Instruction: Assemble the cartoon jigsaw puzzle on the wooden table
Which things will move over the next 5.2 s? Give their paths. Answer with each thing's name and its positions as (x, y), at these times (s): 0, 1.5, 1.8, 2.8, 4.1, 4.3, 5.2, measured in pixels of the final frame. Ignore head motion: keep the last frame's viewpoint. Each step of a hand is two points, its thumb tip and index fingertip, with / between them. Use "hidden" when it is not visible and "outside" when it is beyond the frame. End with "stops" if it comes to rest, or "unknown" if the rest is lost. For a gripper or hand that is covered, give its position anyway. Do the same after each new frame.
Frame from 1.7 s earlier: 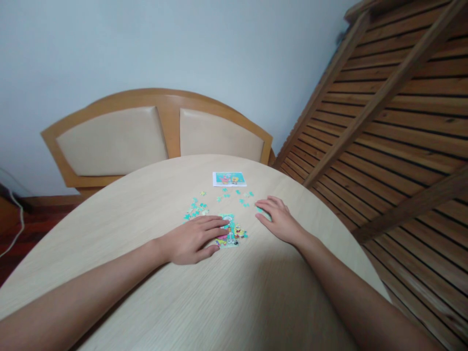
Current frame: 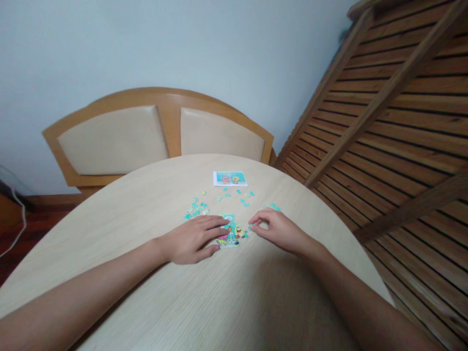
teal puzzle piece: (251, 227) (248, 233) (248, 234) (247, 234) (241, 237) (242, 240) (248, 240)
left hand: (218, 248)/(232, 235) (218, 248)/(232, 235) (218, 248)/(232, 234) (219, 249)/(232, 234) (215, 221)/(224, 209) (219, 233)/(231, 216) (218, 253)/(232, 246)
right hand: (252, 226)/(249, 226) (249, 227)/(248, 232) (252, 230)/(248, 230) (247, 236)/(247, 235) (239, 242)/(235, 231) (235, 245)/(229, 225) (247, 222)/(241, 218)

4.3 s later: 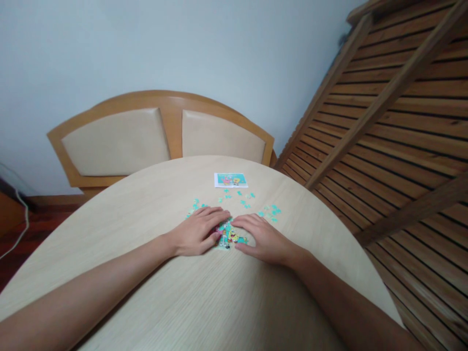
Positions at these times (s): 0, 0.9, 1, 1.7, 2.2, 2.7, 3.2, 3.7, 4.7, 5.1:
yellow puzzle piece: hidden (242, 219) (247, 226) (248, 228) (244, 231) stops
left hand: (220, 234)/(232, 218) (218, 254)/(232, 248) (219, 255)/(234, 247) (221, 264)/(235, 247) stops
right hand: (236, 246)/(229, 227) (248, 224)/(241, 220) (250, 226)/(245, 223) (249, 229)/(246, 227) (245, 227)/(242, 230) (245, 229)/(242, 232) (245, 230)/(242, 232) (245, 231)/(242, 234) (258, 212)/(253, 203) (256, 213)/(249, 196)

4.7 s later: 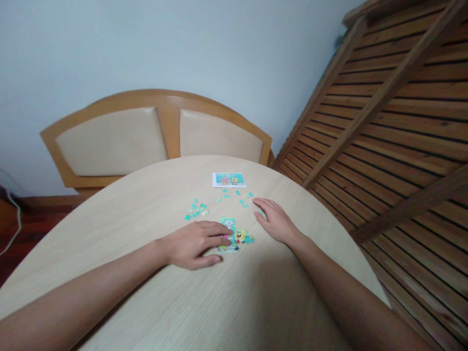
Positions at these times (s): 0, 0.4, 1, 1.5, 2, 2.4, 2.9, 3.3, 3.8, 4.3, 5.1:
pale green puzzle piece: hidden hidden hidden hidden (215, 230) (219, 236) (223, 239) stops
left hand: (220, 263)/(234, 247) (219, 252)/(235, 239) (206, 221)/(214, 214) (211, 223)/(220, 219) (215, 231)/(218, 228) (222, 240)/(224, 236) (224, 242)/(225, 241) (224, 242)/(224, 243) (223, 243)/(222, 244) (216, 231)/(220, 226) (197, 225)/(201, 223)
right hand: (256, 212)/(251, 202) (254, 212)/(247, 196) (240, 209)/(229, 197) (226, 246)/(218, 229) (237, 236)/(229, 224) (235, 235)/(227, 224) (234, 237)/(226, 225) (234, 236)/(226, 225) (234, 238)/(226, 225) (232, 243)/(226, 223) unknown

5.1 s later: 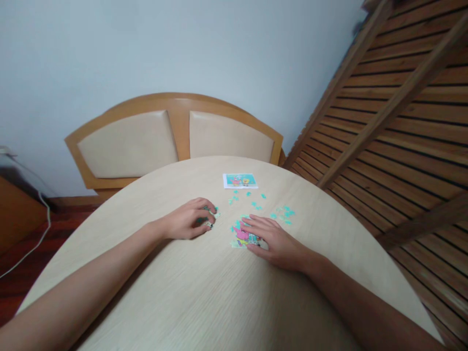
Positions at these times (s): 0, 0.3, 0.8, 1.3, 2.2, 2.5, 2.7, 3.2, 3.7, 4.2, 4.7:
black-marked puzzle piece: (209, 224) (212, 228) (222, 236) (239, 239) (266, 220) (267, 229) (264, 236) (260, 241) stops
left hand: (210, 228)/(213, 226) (213, 229)/(214, 230) (227, 236)/(226, 239) (243, 241)/(239, 238) (235, 251)/(248, 244) stops

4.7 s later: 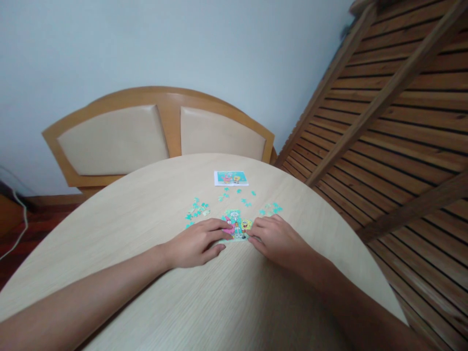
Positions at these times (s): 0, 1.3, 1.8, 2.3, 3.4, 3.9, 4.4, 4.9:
teal patterned puzzle piece: hidden (205, 206) (207, 210) (206, 211) (223, 221) (231, 229) (239, 223) (236, 225)
left hand: (223, 247)/(236, 239) (199, 208)/(204, 203) (205, 213)/(209, 207) (204, 213)/(209, 207) (223, 222)/(221, 219) (227, 226)/(225, 225) (225, 242)/(231, 244) (231, 290)/(243, 264)
right hand: (250, 237)/(251, 240) (249, 233)/(251, 239) (248, 232)/(251, 238) (248, 232)/(250, 237) (238, 230)/(234, 226) (234, 230)/(229, 228) (242, 223)/(237, 221) (239, 229)/(235, 229)

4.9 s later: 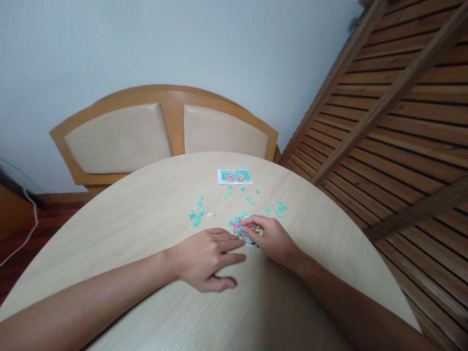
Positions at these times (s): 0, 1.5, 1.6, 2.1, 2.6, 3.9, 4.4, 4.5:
partly assembled cartoon puzzle: (246, 230) (256, 245) (256, 245) (256, 244) (245, 228) (240, 228) stops
cream and green puzzle piece: (211, 214) (211, 214) (211, 214) (211, 214) hidden (221, 220) (217, 221) (218, 223)
left hand: (236, 288)/(248, 263) (239, 310)/(255, 271) (239, 311)/(255, 272) (239, 308)/(253, 270) (231, 243)/(236, 235) (219, 221)/(222, 216) (219, 224)/(224, 220) (220, 225)/(224, 220)
right hand: (243, 227)/(239, 228) (248, 229)/(241, 230) (250, 232)/(241, 233) (251, 235)/(244, 237) (254, 231)/(243, 228) stops

